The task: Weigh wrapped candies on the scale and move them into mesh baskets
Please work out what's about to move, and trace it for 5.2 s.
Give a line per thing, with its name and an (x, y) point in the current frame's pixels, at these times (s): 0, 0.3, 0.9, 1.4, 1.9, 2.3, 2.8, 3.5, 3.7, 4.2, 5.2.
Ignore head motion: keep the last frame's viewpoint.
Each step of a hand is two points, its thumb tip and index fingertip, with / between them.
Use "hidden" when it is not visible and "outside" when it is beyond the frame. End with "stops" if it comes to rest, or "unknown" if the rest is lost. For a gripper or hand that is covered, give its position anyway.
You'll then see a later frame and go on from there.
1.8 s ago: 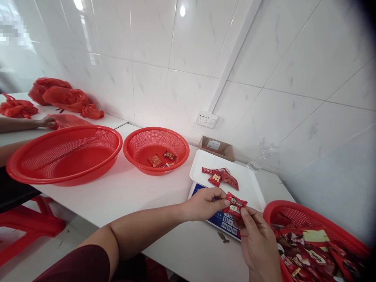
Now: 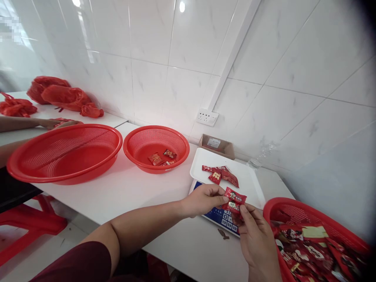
left hand: (235, 198)/(226, 201) (235, 198)/(225, 201) (233, 200)/(220, 204) (232, 198)/(223, 204) (233, 201)/(223, 204) (235, 200)/(223, 204) (236, 198)/(226, 202) (234, 201)/(222, 208) (235, 199)/(222, 207) (233, 194)/(223, 204) (234, 195)/(225, 198)

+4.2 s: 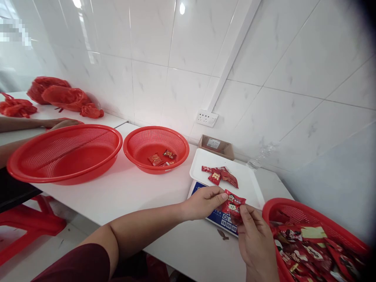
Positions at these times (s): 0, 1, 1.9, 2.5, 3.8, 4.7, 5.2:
small red candy packet: (233, 204) (231, 200) (234, 195) (229, 184) (227, 185) (226, 186) (229, 187)
left hand: (232, 194)/(222, 204) (234, 196)/(224, 199) (229, 183)/(227, 194) (230, 181)/(225, 189) (225, 179)/(223, 188) (230, 179)/(223, 181) (229, 186)/(221, 192)
right hand: (241, 204)/(236, 207) (239, 200)/(236, 203) (239, 194)/(235, 199) (235, 179)/(231, 184) (232, 183)/(232, 184) (231, 185)/(234, 180) (236, 186)/(237, 184)

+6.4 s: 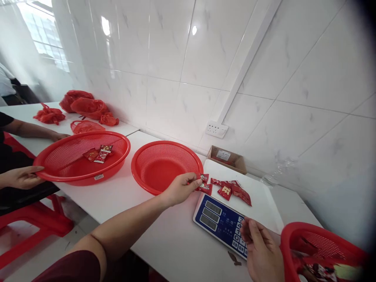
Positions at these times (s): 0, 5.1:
right hand: (250, 221)/(248, 221) outside/(332, 267)

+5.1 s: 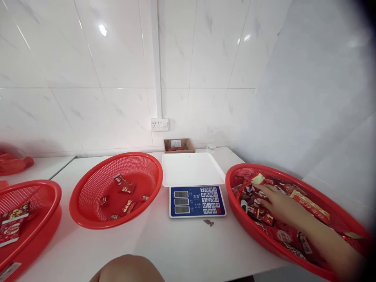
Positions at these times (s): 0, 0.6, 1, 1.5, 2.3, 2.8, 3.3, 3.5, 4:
red LOVE candy packet with cartoon couple: hidden (245, 186) (252, 180) (203, 185) (195, 198) (198, 196) (199, 194) stops
right hand: (259, 196)/(251, 186) (254, 189)/(247, 187) (259, 178)/(257, 181) (214, 189)/(216, 189) (202, 192)/(199, 189) (206, 196)/(201, 193) (206, 202)/(203, 201) stops

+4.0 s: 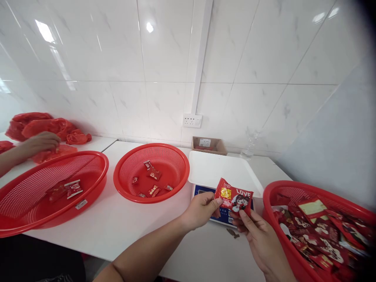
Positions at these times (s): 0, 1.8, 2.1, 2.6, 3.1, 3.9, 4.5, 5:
red LOVE candy packet with cartoon couple: (234, 199) (236, 213) (229, 202) (224, 201) stops
left hand: (224, 199)/(218, 209) (223, 199)/(216, 208) (215, 191)/(211, 200) (210, 188)/(207, 197) (213, 192)/(213, 203) (212, 192)/(203, 203) (218, 200)/(219, 207) (220, 200)/(218, 207)
right hand: (239, 210)/(234, 208) (250, 206)/(241, 203) (239, 210)/(231, 212) (233, 213)/(230, 219) stops

